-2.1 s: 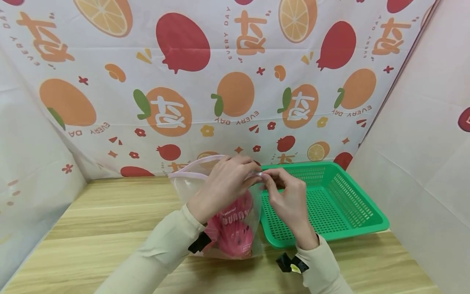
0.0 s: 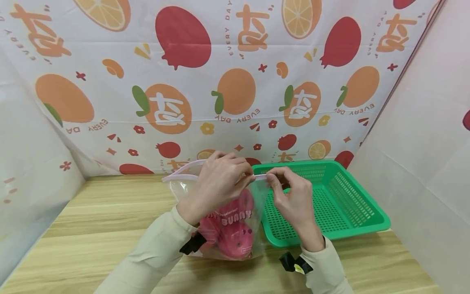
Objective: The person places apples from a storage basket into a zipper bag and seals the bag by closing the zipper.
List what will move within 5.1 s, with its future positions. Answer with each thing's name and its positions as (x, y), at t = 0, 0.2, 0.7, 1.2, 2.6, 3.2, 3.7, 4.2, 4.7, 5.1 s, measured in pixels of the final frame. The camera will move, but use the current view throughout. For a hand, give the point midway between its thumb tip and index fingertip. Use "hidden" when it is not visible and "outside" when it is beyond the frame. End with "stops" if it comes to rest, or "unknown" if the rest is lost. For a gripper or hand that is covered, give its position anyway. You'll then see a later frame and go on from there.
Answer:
left hand: (241, 178) (238, 179) (233, 180) (229, 180) (213, 183) (206, 184) (204, 185) (201, 185) (196, 186) (193, 185)

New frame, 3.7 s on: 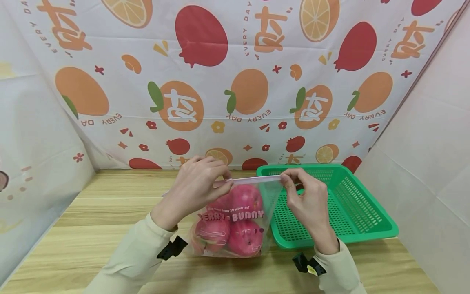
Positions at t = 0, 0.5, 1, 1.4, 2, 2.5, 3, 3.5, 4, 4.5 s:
left hand: (217, 183) (214, 183) (210, 183) (206, 182) (202, 183) (196, 183) (192, 183) (189, 184) (184, 184) (182, 183)

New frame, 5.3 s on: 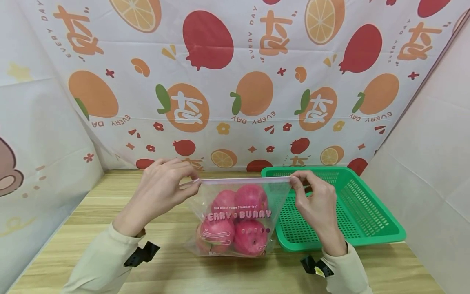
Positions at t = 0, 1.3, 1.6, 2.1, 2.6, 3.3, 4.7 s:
left hand: (184, 182) (176, 184) (174, 184) (172, 184) (169, 184) (164, 187) (199, 205)

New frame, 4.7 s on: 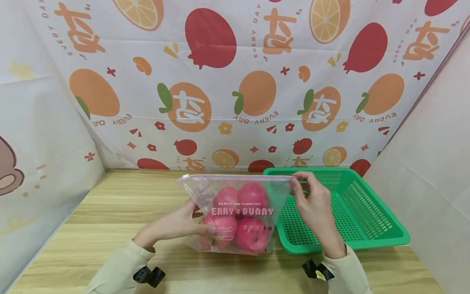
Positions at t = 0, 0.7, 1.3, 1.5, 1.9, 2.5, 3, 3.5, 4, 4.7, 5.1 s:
clear zipper bag of red apples: (236, 212) (237, 203) (236, 203) (235, 204) (233, 205) (230, 210) (227, 218) stops
left hand: (201, 206) (204, 193) (205, 191) (204, 191) (203, 193) (205, 201) (207, 207) (193, 201) (203, 196) (215, 216) (213, 215)
right hand: (279, 180) (274, 182) (239, 214) (232, 225) (231, 228) (229, 232) (230, 230) (228, 229) (227, 229) (227, 225) (225, 221)

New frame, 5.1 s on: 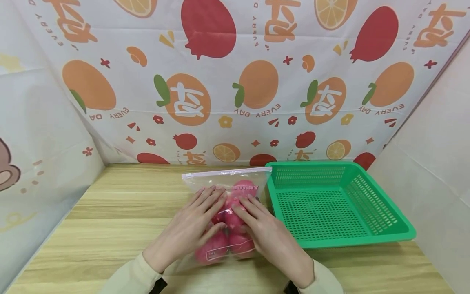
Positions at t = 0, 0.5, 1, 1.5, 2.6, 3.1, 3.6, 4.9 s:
left hand: (213, 212) (213, 212) (213, 211) (213, 212) (214, 217) (212, 226) (207, 225) (211, 221)
right hand: (225, 218) (225, 216) (226, 217) (226, 217) (227, 225) (239, 222) (260, 215) (292, 212)

